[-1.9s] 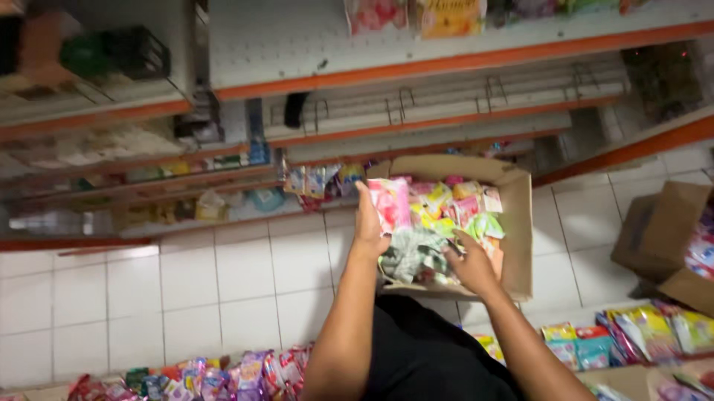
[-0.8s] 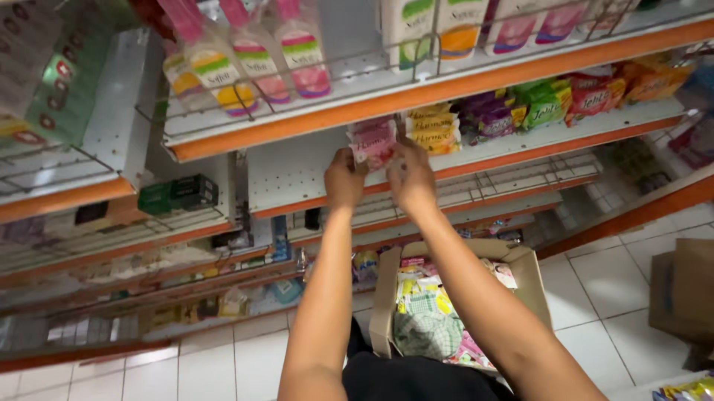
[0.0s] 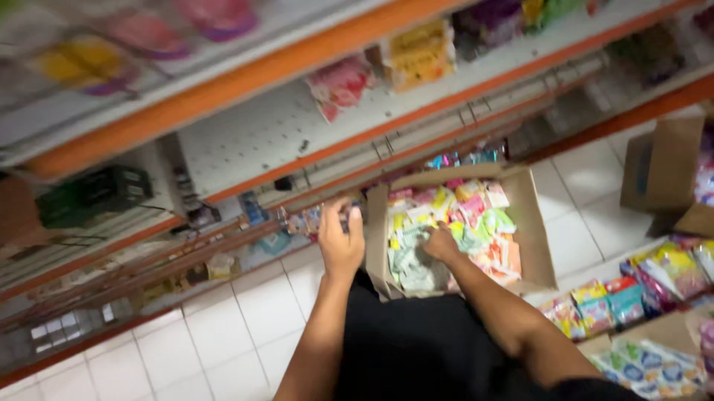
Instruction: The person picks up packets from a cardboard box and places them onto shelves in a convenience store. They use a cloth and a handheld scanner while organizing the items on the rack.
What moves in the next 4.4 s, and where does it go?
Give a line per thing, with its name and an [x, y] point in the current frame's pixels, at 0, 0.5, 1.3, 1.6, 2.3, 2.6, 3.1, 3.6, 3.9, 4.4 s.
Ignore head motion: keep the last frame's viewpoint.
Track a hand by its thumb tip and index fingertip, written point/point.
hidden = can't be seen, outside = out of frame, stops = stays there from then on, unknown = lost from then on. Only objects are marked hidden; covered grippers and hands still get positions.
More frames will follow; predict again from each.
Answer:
green checked cloth: [415, 261] [415, 262] [492, 320] [504, 306] [476, 275] [457, 267] [471, 237] [433, 264] stops
pink Harmony soap packet: hidden hidden [475, 206] [477, 210] [467, 263] [449, 247] [452, 240] [373, 142] [344, 102] [343, 71]
left hand: [352, 212]/[344, 202] [407, 259]/[402, 258] [484, 211]/[463, 218] [489, 229]/[483, 229] [454, 266]/[455, 271] [433, 233]/[430, 230] [433, 237]/[438, 230] [353, 146]/[352, 134] [335, 107]/[323, 85] [318, 41]/[311, 30]
right hand: [418, 241]/[422, 231] [432, 266]/[436, 262] [532, 381]/[530, 392] [554, 358]/[554, 363] [469, 234]/[462, 226] [460, 239]/[453, 221] [468, 203]/[472, 198] [386, 151]/[392, 127] [362, 105]/[378, 75] [352, 99]/[355, 82]

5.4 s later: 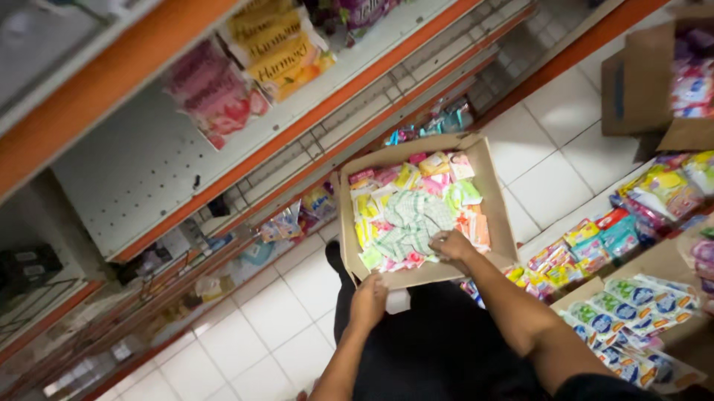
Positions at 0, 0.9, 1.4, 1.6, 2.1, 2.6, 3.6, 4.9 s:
green checked cloth: [413, 224] [467, 268] [458, 269] [464, 260] [463, 198] [430, 243] [375, 320] [375, 320]
pink Harmony soap packet: hidden hidden hidden [392, 187] [416, 224] [420, 218] [272, 173] [221, 117]
left hand: [383, 281]/[379, 274] [389, 187]/[384, 188] [388, 184]/[391, 195] [393, 190]/[396, 195] [430, 232]/[428, 238] [406, 223]/[403, 226] [253, 219]/[206, 173] [204, 149]/[173, 142]
right hand: [427, 245]/[430, 239] [499, 314]/[496, 308] [486, 305]/[482, 302] [486, 292]/[483, 287] [434, 213]/[440, 193] [435, 182]/[427, 185] [288, 205]/[282, 180] [354, 197]/[358, 182]

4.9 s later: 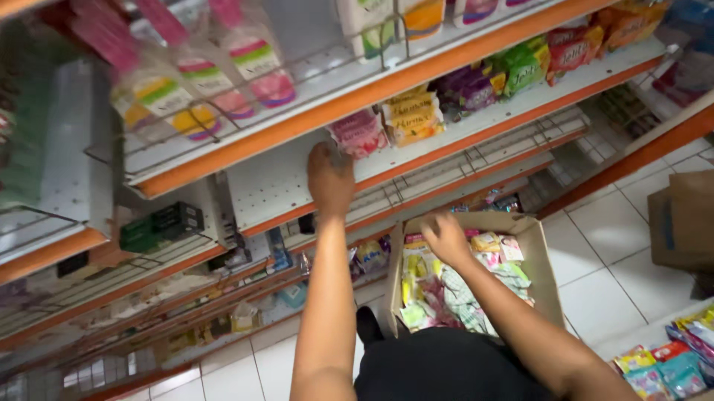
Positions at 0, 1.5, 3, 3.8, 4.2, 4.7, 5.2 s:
green checked cloth: [469, 294] [544, 308] [474, 274] [443, 304] [443, 304] [463, 278] [476, 279]
pink Harmony soap packet: hidden hidden [429, 238] [371, 137] [371, 133] [364, 140] [364, 140]
left hand: [348, 153]/[329, 143] [436, 275]/[433, 272] [410, 234]/[420, 233] [366, 159]/[353, 151] [373, 151]/[338, 126] [378, 242]/[366, 229] [438, 314]/[433, 314]
right hand: [426, 228]/[431, 218] [595, 373]/[594, 379] [486, 226]/[482, 232] [380, 158]/[396, 138] [380, 155]/[389, 137] [464, 255]/[470, 250] [478, 294]/[484, 288]

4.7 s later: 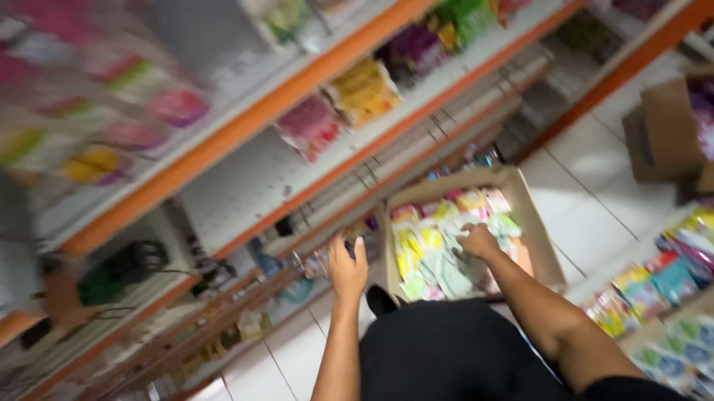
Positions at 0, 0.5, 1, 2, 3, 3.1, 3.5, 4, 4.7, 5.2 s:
green checked cloth: [455, 258] [471, 255] [537, 239] [451, 219] [433, 246] [426, 262] [392, 282] stops
pink Harmony soap packet: hidden hidden hidden hidden [400, 238] [407, 244] [410, 231] [353, 181] [329, 139] [324, 149]
left hand: [360, 242]/[345, 231] [438, 299]/[433, 299] [448, 293]/[439, 291] [439, 245]/[439, 244] [393, 212]/[409, 224] [400, 214]/[422, 235] [400, 238]/[416, 232] [347, 197]/[338, 181] [328, 155]/[306, 153] [365, 274]/[356, 272]
right hand: [453, 235]/[458, 229] [475, 269]/[481, 262] [579, 269]/[576, 267] [451, 241]/[457, 227] [442, 232]/[458, 205] [429, 252]/[433, 215] [422, 216]/[422, 221] [370, 190]/[374, 173] [347, 158]/[350, 140] [447, 263]/[453, 260]

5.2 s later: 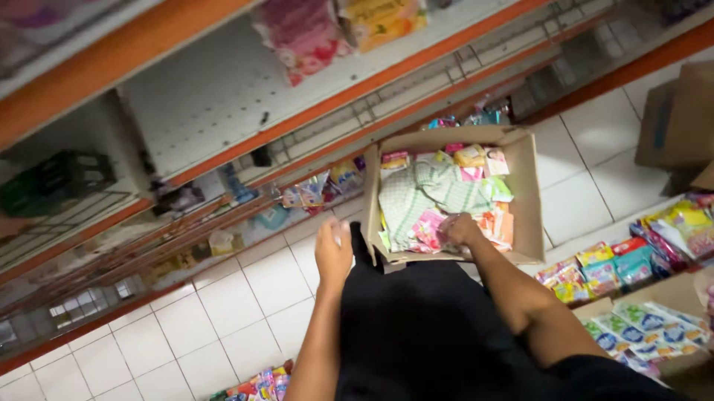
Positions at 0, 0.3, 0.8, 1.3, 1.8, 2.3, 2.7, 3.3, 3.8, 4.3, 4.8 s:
green checked cloth: [426, 192] [437, 200] [471, 209] [519, 259] [507, 237] [481, 254] [463, 282] [453, 256] [453, 256] [453, 256] [448, 229]
pink Harmony soap packet: hidden hidden hidden hidden hidden [468, 253] [447, 251] [430, 228] [336, 83] [336, 53] [318, 50]
left hand: [346, 226]/[337, 221] [393, 266]/[391, 263] [434, 269]/[428, 268] [453, 268]/[442, 258] [463, 244]/[464, 248] [454, 243]/[462, 242] [431, 237]/[436, 240] [398, 216]/[400, 217] [333, 106]/[312, 98] [329, 73]/[305, 77] [324, 185]/[309, 176]
right hand: [435, 228]/[442, 226] [437, 239]/[441, 227] [539, 214]/[543, 209] [595, 315]/[585, 296] [488, 271]/[483, 257] [490, 223]/[485, 222] [461, 245]/[454, 244] [454, 233]/[457, 203] [345, 86]/[358, 41] [342, 94]/[339, 68] [438, 215]/[445, 210]

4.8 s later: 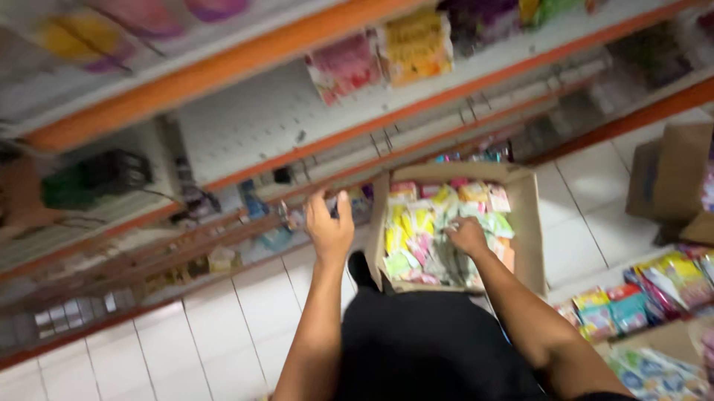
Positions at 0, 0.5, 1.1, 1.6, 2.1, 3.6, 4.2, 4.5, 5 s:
green checked cloth: [453, 241] [460, 227] [514, 286] [462, 242] [461, 220] [432, 227] [432, 227] [432, 227] [445, 229]
pink Harmony soap packet: hidden hidden hidden hidden [451, 230] [383, 143] [352, 78] [353, 75] [352, 67]
left hand: [342, 194]/[328, 186] [411, 263]/[404, 262] [430, 246]/[424, 247] [462, 259]/[465, 249] [448, 245]/[441, 248] [378, 166]/[363, 154] [351, 94]/[329, 98] [349, 90]/[329, 94] [333, 93]/[316, 81]
right hand: [442, 228]/[448, 224] [477, 241]/[483, 237] [549, 325]/[549, 323] [460, 247]/[471, 232] [473, 196]/[470, 193] [402, 146]/[399, 134] [361, 98]/[367, 87] [359, 101]/[361, 87] [437, 196]/[441, 194]

